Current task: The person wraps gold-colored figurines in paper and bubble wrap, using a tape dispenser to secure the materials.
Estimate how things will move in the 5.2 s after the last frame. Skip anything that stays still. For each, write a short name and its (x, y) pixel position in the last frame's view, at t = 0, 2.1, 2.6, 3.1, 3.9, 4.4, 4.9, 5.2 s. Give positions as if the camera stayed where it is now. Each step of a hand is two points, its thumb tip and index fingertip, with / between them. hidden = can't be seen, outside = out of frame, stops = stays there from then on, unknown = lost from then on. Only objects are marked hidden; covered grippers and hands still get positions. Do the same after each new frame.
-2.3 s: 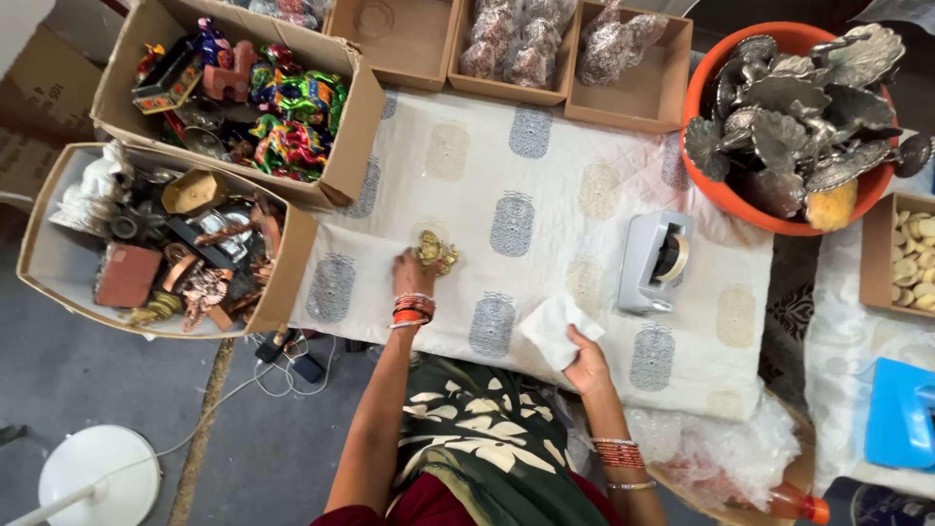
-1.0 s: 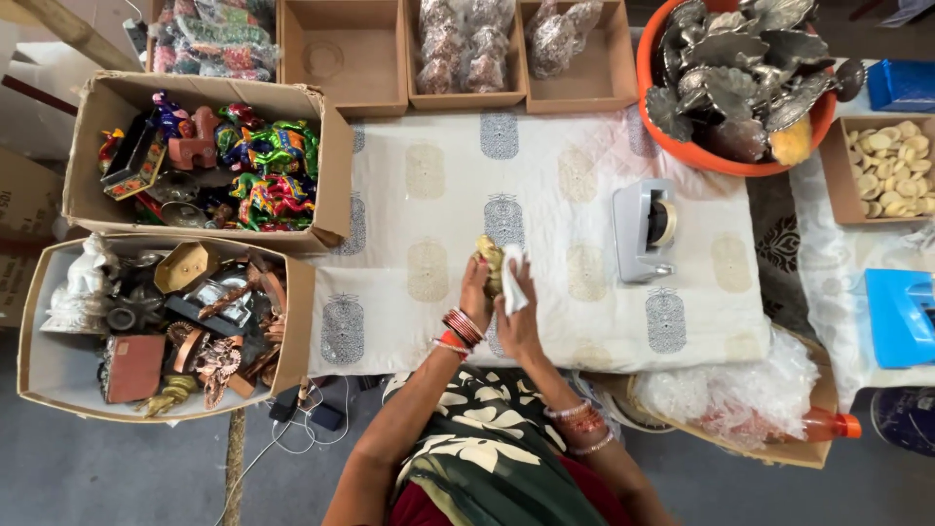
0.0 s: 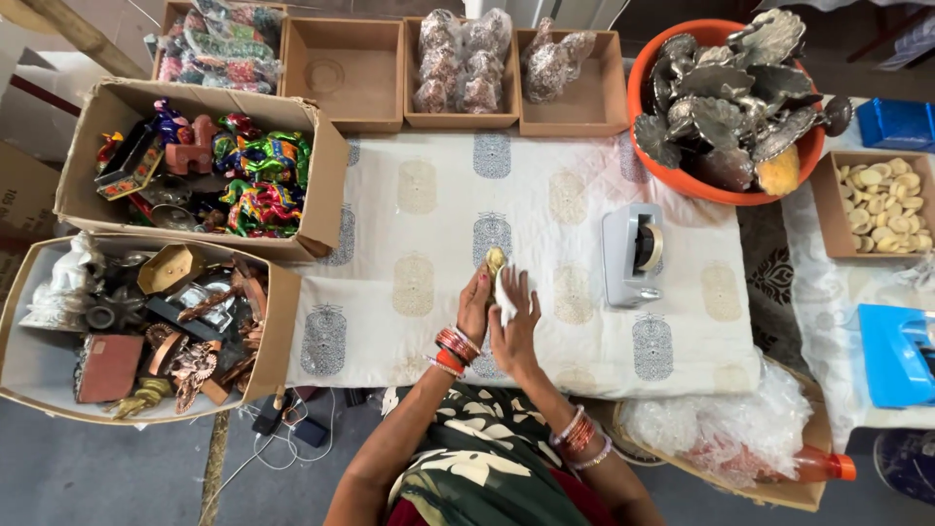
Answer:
gold-colored figurine: (495, 264) (514, 277) (518, 277) (514, 279) (481, 265) (478, 239) (482, 238) (481, 256)
white wiping cloth: (505, 294) (536, 268) (540, 266) (542, 270) (509, 269) (485, 257) (482, 254) (477, 232)
right hand: (493, 305)/(506, 271) (536, 270)/(532, 264) (539, 268)/(539, 263) (537, 270)/(537, 267) (524, 272)/(514, 265) (481, 284)/(486, 245) (476, 270)/(484, 233) (473, 249)/(481, 221)

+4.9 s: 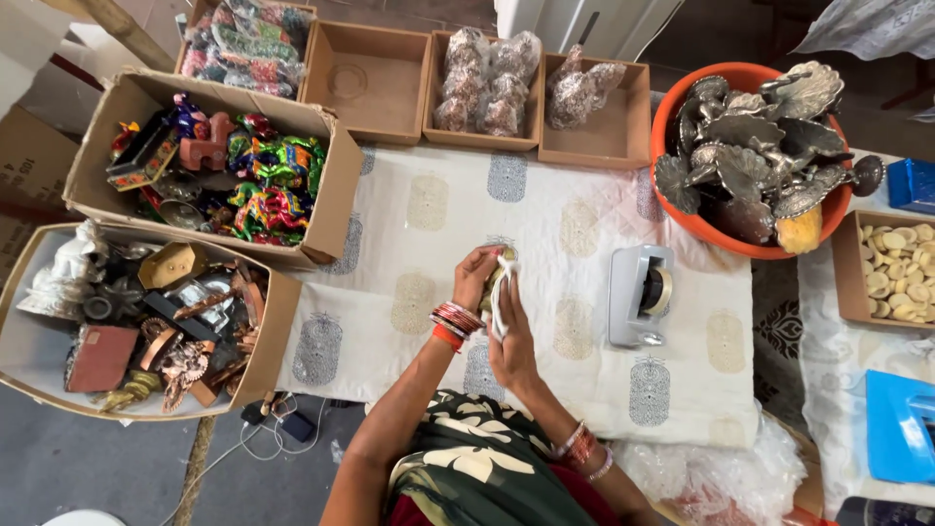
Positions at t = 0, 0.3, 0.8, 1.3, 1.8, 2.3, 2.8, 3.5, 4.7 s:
gold-colored figurine: (500, 269) (497, 287) (492, 313) (500, 303) (500, 292) (504, 303) (495, 274) (503, 281) (486, 283)
white wiping cloth: (501, 294) (497, 268) (497, 278) (503, 272) (517, 266) (515, 279) (503, 285) (515, 258) (492, 262)
left hand: (490, 249)/(499, 242) (487, 268)/(492, 266) (483, 278)/(493, 279) (494, 271)/(516, 271) (495, 271)/(514, 271) (498, 276)/(515, 276) (484, 271)/(501, 274) (489, 274)/(503, 271) (472, 267)/(503, 276)
right hand: (493, 310)/(505, 273) (492, 285)/(501, 256) (488, 292)/(499, 263) (496, 282)/(506, 255) (512, 280)/(511, 265) (509, 289)/(516, 264) (497, 293)/(505, 266) (512, 275)/(503, 280) (485, 285)/(488, 252)

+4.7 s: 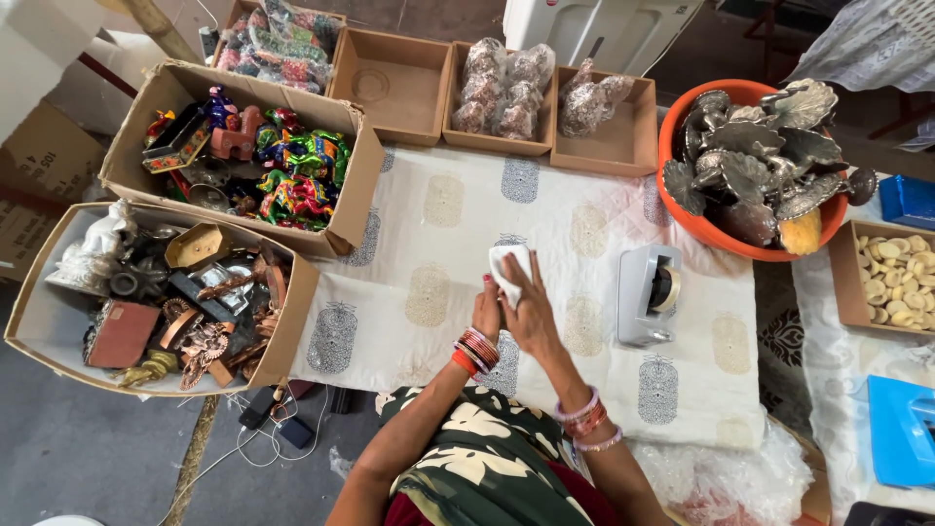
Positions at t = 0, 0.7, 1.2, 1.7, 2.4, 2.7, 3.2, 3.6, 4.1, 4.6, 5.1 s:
gold-colored figurine: (498, 294) (493, 293) (502, 284) (510, 295) (512, 284) (510, 281) (496, 273) (487, 266) (490, 274) (510, 285) (513, 281)
white wiping cloth: (508, 270) (509, 284) (521, 284) (528, 282) (526, 292) (519, 301) (510, 307) (510, 304) (517, 296) (539, 296) (530, 286)
left hand: (485, 277)/(514, 288) (476, 274)/(502, 282) (484, 278)/(501, 278) (492, 280)/(509, 279) (505, 286)/(511, 273) (501, 288)/(508, 279) (495, 280)/(502, 267) (487, 278)/(503, 282) (489, 277)/(499, 271) (509, 285)/(513, 271) (511, 289)/(523, 280)
right hand: (501, 293)/(505, 261) (500, 305)/(507, 275) (512, 292)/(512, 271) (523, 285)/(514, 288) (516, 297)/(517, 285) (506, 312)/(514, 284) (495, 328)/(514, 292) (497, 326)/(510, 291) (510, 310)/(522, 283) (532, 301)/(538, 275) (518, 292)/(523, 269)

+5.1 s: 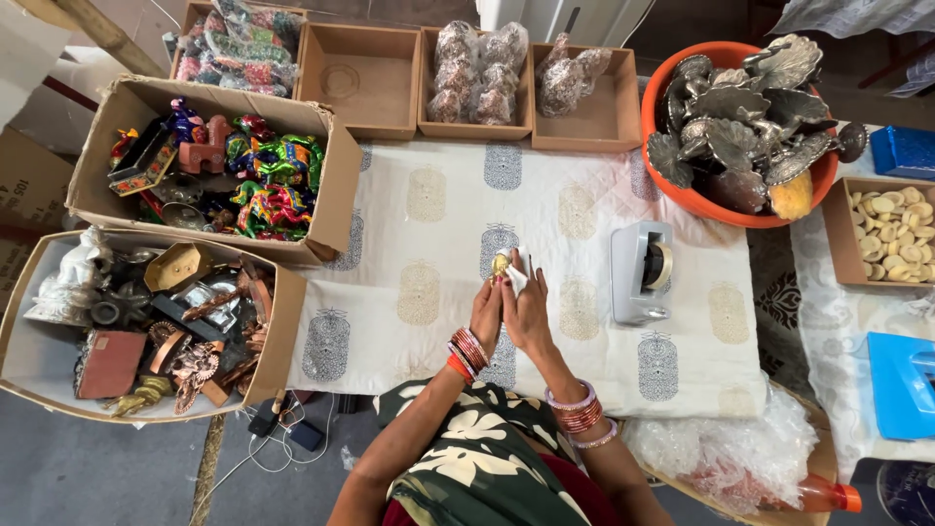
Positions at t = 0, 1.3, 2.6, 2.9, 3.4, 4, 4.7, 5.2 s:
white wiping cloth: (516, 273) (505, 295) (519, 291) (515, 301) (519, 270) (524, 258) (512, 288) (529, 285)
left hand: (498, 277)/(510, 267) (490, 273)/(497, 267) (501, 286)/(496, 259) (479, 272)/(483, 254) (489, 273)/(481, 260) (487, 267)/(485, 262) (489, 258)/(514, 257) (503, 263)/(526, 262)
right hand: (504, 280)/(508, 256) (486, 308)/(503, 272) (514, 287)/(509, 275) (512, 305)/(496, 319) (510, 281)/(519, 252) (524, 264)/(510, 257) (509, 298)/(514, 265) (525, 294)/(526, 269)

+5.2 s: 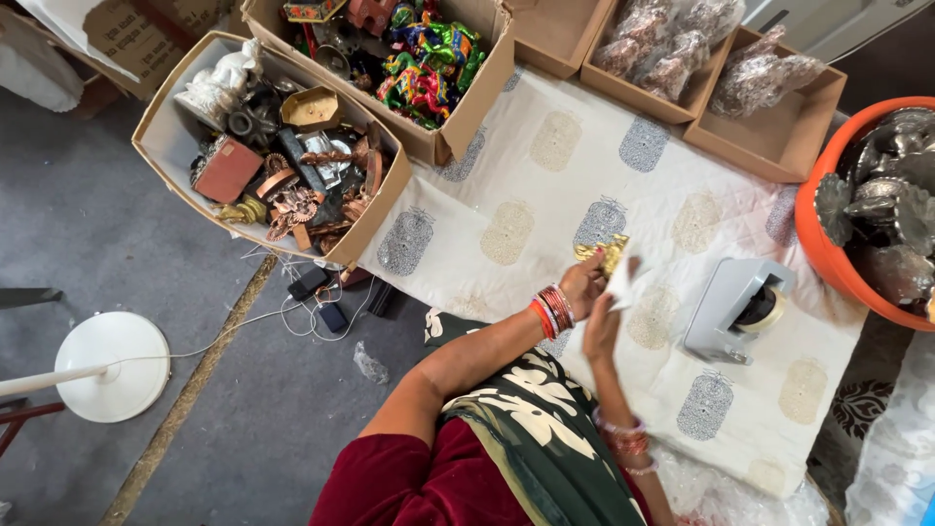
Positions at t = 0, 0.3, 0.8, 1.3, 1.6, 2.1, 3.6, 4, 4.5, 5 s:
gold-colored figurine: (603, 254) (615, 275) (598, 263) (580, 250) stops
white wiping cloth: (619, 283) (652, 268) (605, 294) (579, 300) stops
left hand: (599, 250)/(622, 259) (608, 264)/(624, 274) (594, 269)/(588, 262) (508, 252)/(510, 246) (360, 242)/(354, 241) (329, 225)/(326, 229) (336, 232)/(334, 221) (341, 229)/(331, 229) (341, 219)/(329, 228) (354, 189)/(348, 202)
right hand: (614, 291)/(621, 267) (648, 274)/(639, 260) (623, 292)/(608, 282) (603, 290)/(587, 286) stops

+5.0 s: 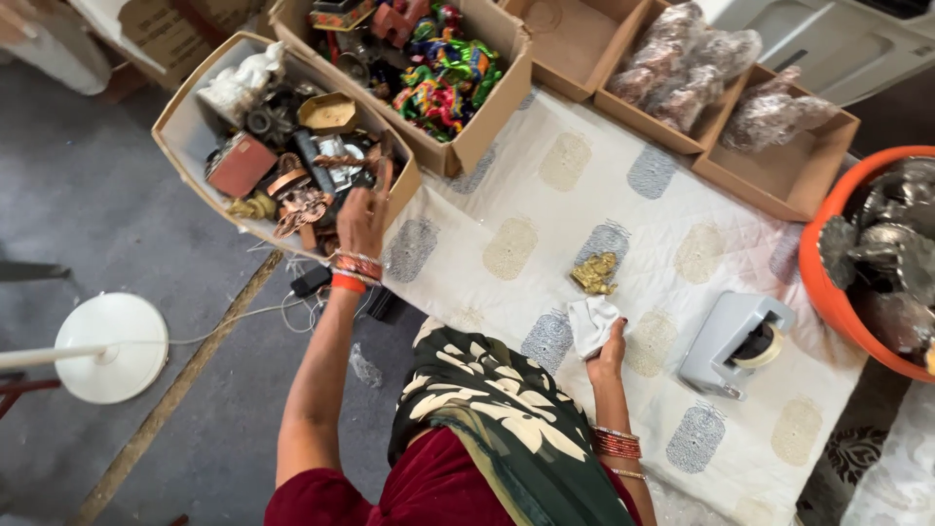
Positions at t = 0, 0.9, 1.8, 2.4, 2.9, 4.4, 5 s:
gold-colored figurine: (595, 273) (581, 272) (563, 275) (578, 289) (574, 305) (575, 294) (575, 294)
white wiping cloth: (590, 324) (584, 304) (595, 287) (587, 324) (571, 338) (574, 326) (574, 326)
left hand: (382, 193)/(375, 205) (567, 278)/(572, 258) (551, 281)/(555, 265) (553, 293)/(565, 275) (549, 306)/(557, 291) (498, 284)/(500, 278) (555, 288)/(558, 281)
right hand: (622, 316)/(602, 305) (562, 323)/(591, 293) (574, 300)/(607, 277) (552, 344)/(582, 311) (546, 350)/(578, 325) outside outside

